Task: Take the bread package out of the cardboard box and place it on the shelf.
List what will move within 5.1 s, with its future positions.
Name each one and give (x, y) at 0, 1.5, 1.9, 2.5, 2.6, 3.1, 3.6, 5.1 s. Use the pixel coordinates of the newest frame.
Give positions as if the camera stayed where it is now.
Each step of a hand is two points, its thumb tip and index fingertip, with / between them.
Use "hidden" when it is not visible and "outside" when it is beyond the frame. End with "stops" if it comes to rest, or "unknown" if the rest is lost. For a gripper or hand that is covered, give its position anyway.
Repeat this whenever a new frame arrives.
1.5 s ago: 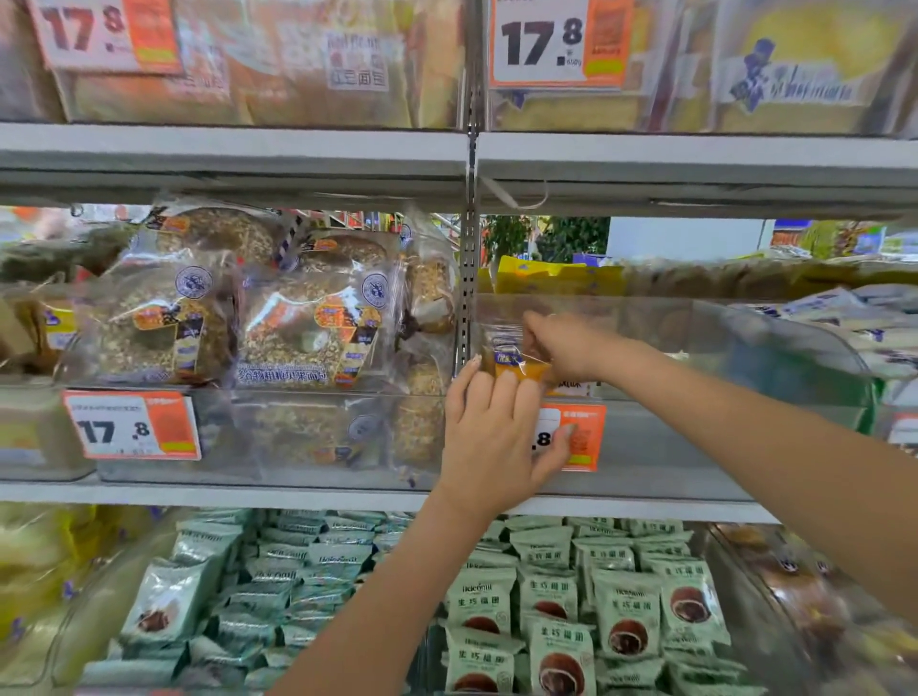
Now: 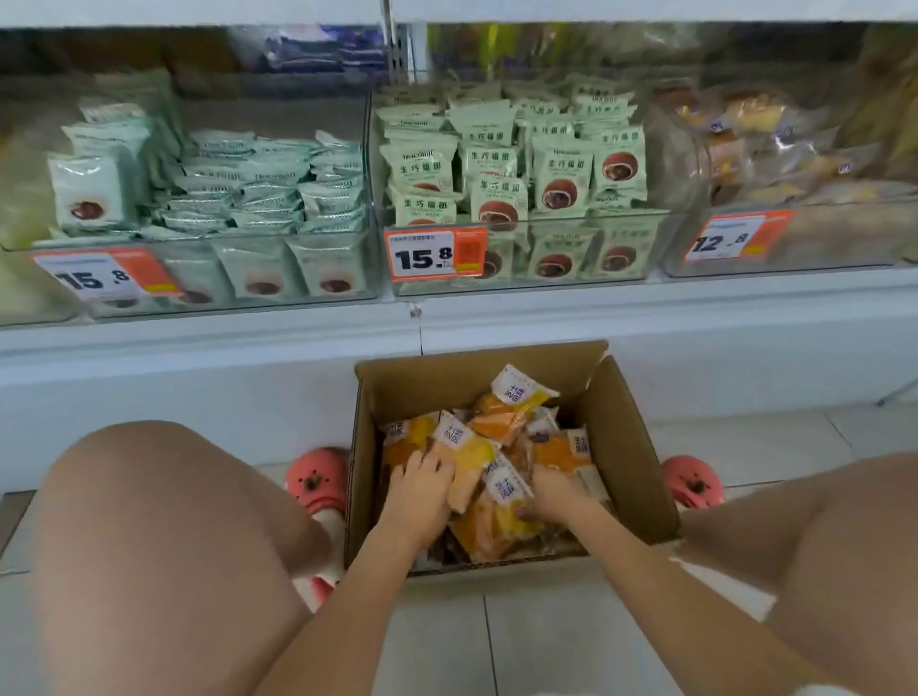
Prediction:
orange bread package: hidden (497, 361) outside outside outside outside outside hidden
left hand: (442, 484)/(451, 460) (486, 345)/(459, 330) outside outside outside outside outside (485, 416)/(499, 436)
right hand: (514, 510)/(526, 465) (484, 356)/(484, 331) outside outside outside outside outside (506, 401)/(484, 422)

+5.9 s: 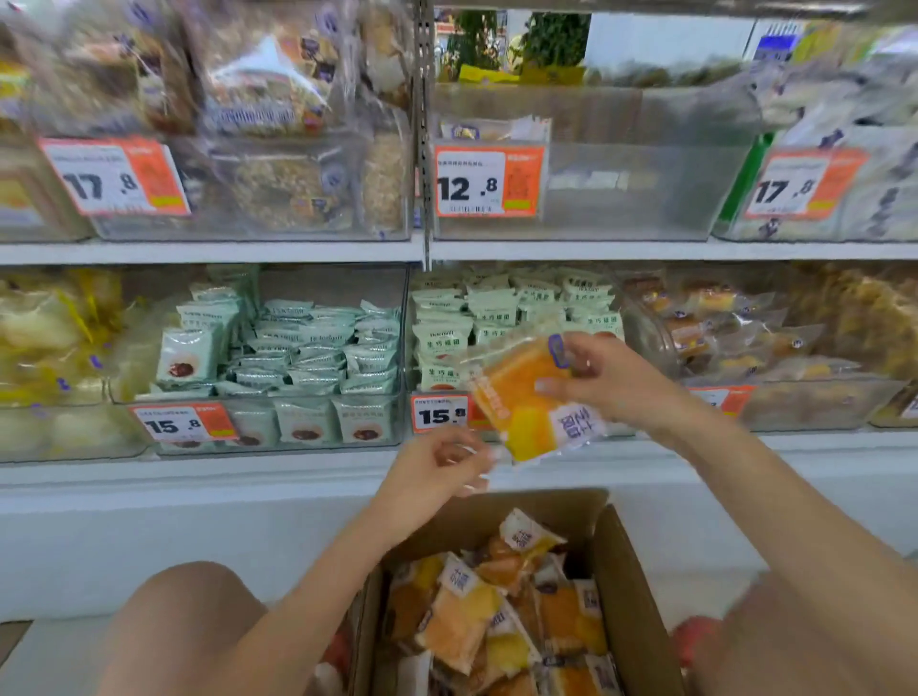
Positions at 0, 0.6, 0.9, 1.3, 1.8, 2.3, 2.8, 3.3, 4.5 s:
orange bread package: (534, 395) (520, 121) (479, 148) (493, 137) (497, 136) hidden hidden hidden hidden
orange bread package: hidden hidden hidden hidden hidden (581, 687) (578, 695) (569, 688) outside
left hand: (500, 450)/(489, 452) (482, 163)/(448, 158) (481, 159)/(453, 154) (481, 159)/(449, 159) (472, 210)/(460, 161) (449, 584)/(460, 555) (434, 648)/(438, 627) (449, 640)/(440, 620) (440, 150)/(435, 120)
right hand: (530, 388)/(534, 368) (495, 140)/(490, 109) (471, 162)/(465, 135) (494, 155)/(490, 108) (534, 84)/(540, 92) (539, 577)/(534, 554) outside/(556, 640) outside/(537, 646) outside

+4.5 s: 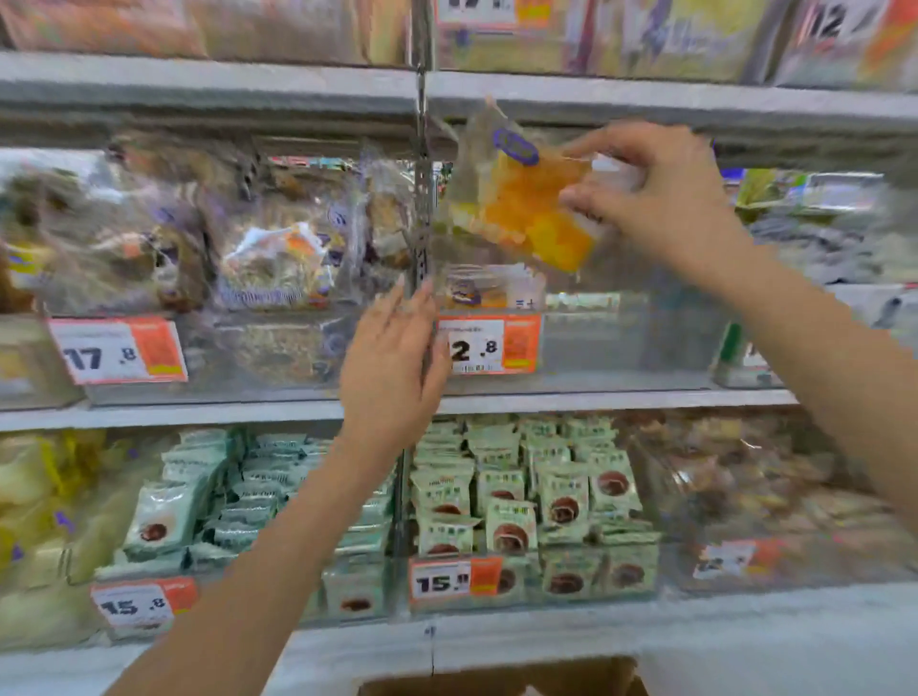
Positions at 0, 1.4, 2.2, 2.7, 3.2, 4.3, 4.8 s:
orange bread package: (531, 201) (497, 301) hidden hidden hidden hidden hidden
orange bread package: outside outside outside outside outside (586, 338) (494, 304)
left hand: (442, 329)/(436, 295) (465, 291)/(442, 249) (484, 572)/(490, 545) outside outside (494, 359)/(469, 314) (468, 275)/(478, 253)
right hand: (557, 196)/(559, 157) (486, 288)/(515, 292) (546, 523)/(536, 519) outside outside (608, 339)/(613, 310) (503, 302)/(497, 273)

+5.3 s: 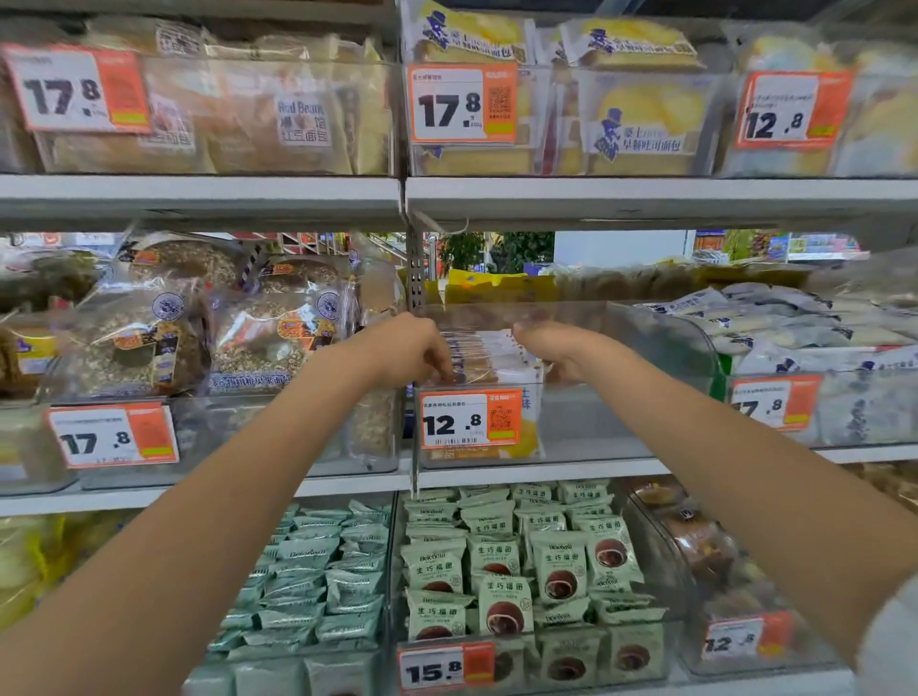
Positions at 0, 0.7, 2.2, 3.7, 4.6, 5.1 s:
orange bread package: (483, 413) (505, 417) stops
orange bread package: outside outside outside (617, 351) (561, 358) (557, 357)
left hand: (438, 370)/(450, 369) (498, 469)/(505, 440) outside (503, 395)/(482, 376) (492, 387)/(481, 372) (493, 388)/(484, 374)
right hand: (511, 323)/(532, 324) (527, 341)/(525, 336) outside (623, 368)/(636, 334) (538, 363)/(536, 334) (536, 359)/(538, 331)

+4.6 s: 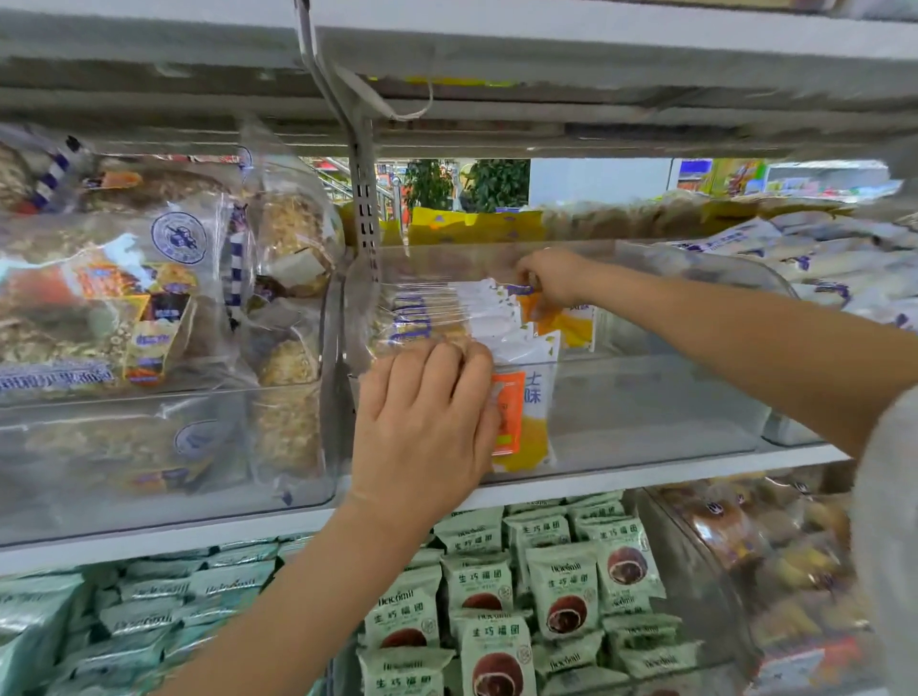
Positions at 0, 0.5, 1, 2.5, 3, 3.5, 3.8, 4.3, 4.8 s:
orange bread package: hidden hidden hidden outside outside outside outside (671, 174) (572, 304)
left hand: (477, 369)/(458, 345) (478, 372)/(463, 348) (485, 382)/(468, 337) outside outside outside outside (504, 337)/(474, 311) (498, 340)/(468, 369)
right hand: (530, 323)/(526, 285) (526, 318)/(528, 281) (617, 259)/(637, 244) outside outside outside outside (692, 207)/(697, 133) (578, 305)/(566, 264)

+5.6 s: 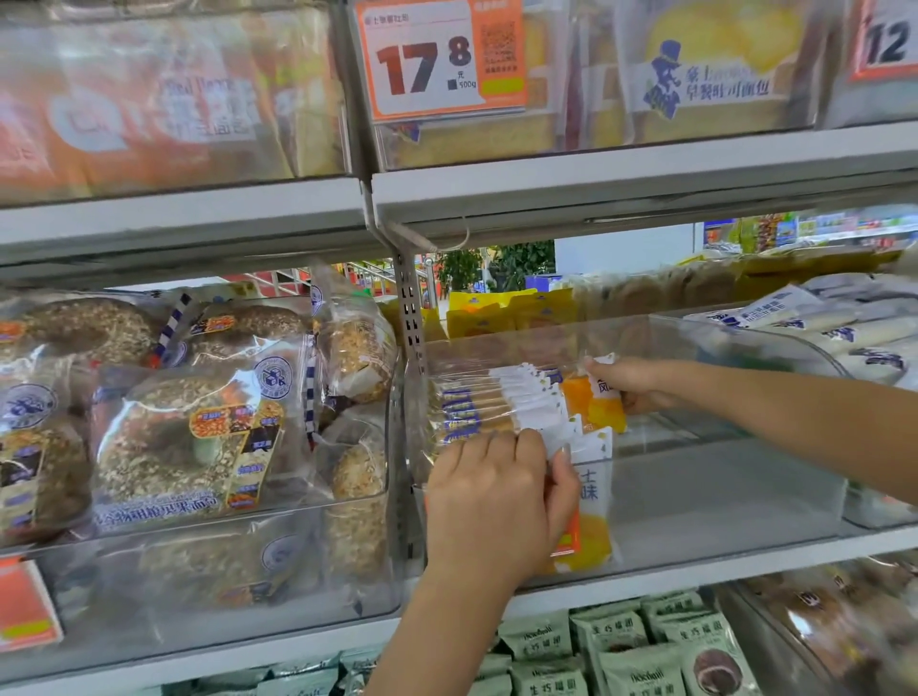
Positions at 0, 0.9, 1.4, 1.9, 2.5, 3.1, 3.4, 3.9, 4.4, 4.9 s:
orange bread package: outside outside outside outside outside (648, 312) (617, 397) (607, 410) (615, 414) (615, 414)
left hand: (547, 444)/(521, 470) outside outside outside outside (577, 418)/(541, 407) (541, 431)/(515, 411) (542, 433)/(518, 419) (538, 434)/(517, 444) outside
right hand: (581, 360)/(577, 395) outside outside outside outside (659, 308)/(661, 276) (611, 391)/(598, 364) (585, 402)/(578, 369) (574, 378)/(575, 341) outside

